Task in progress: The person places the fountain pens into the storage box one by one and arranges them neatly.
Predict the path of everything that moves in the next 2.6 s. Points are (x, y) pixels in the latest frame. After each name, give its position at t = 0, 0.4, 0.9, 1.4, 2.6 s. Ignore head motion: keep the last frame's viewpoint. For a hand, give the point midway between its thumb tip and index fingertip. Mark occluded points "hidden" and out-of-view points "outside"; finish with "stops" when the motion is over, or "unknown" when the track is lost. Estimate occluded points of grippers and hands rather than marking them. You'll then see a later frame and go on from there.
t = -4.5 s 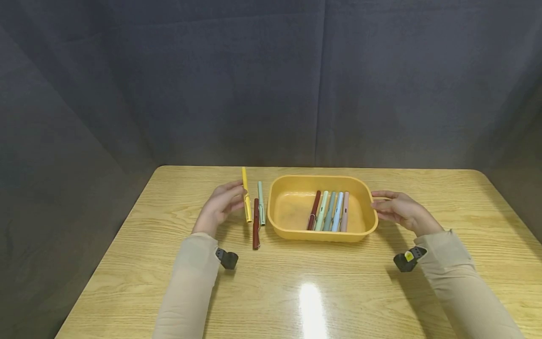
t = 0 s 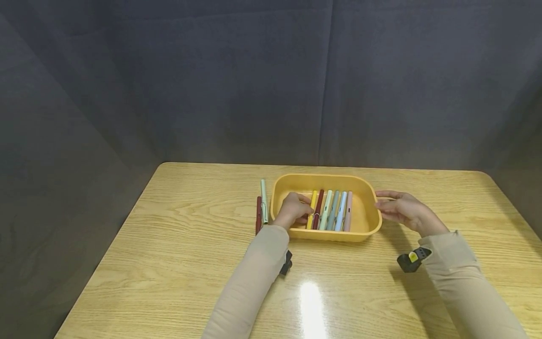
left hand: (311, 204) (311, 205) (310, 205) (308, 200) (282, 178)

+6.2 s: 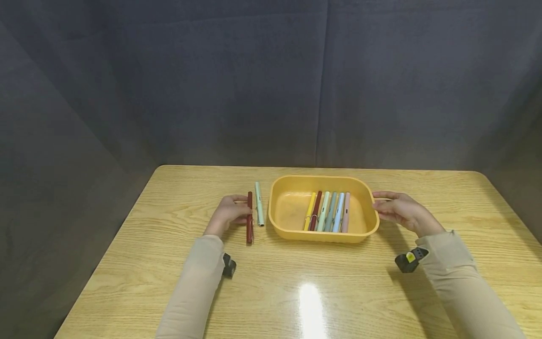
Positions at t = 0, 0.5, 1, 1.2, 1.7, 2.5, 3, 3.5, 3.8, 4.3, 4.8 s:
dark red fountain pen: (250, 218) (252, 202) (263, 192) (267, 191) (281, 192) (301, 199) (303, 202) (302, 202) (301, 203) (302, 206) (302, 207)
left hand: (253, 203) (253, 187) (261, 179) (264, 178) (279, 179) (300, 184) (303, 188) (301, 190) (301, 191) (302, 195) (303, 197)

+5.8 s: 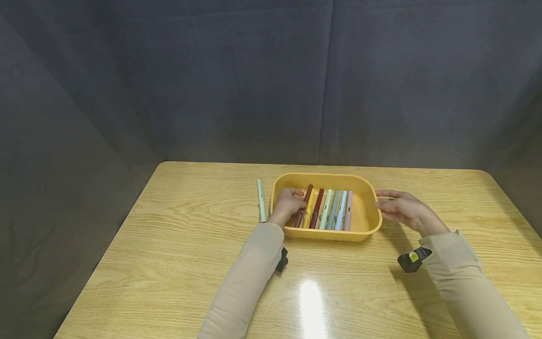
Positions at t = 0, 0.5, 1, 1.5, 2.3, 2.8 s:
left hand: (304, 198) (306, 201) (306, 200) (304, 197) (298, 176) (278, 168)

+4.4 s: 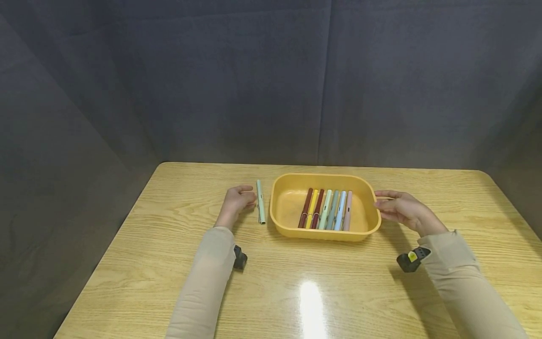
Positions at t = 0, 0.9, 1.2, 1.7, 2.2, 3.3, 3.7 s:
mint green fountain pen: (261, 202) (262, 201) (263, 201) (265, 201) (264, 201) (254, 188) (252, 181)
left hand: (256, 191) (263, 198) (264, 198) (268, 199) (265, 199) (255, 186) (255, 181)

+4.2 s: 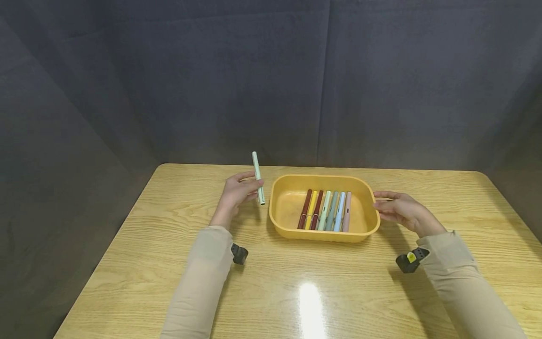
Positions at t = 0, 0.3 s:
mint green fountain pen: (258, 178) (271, 180)
left hand: (261, 177) (274, 178)

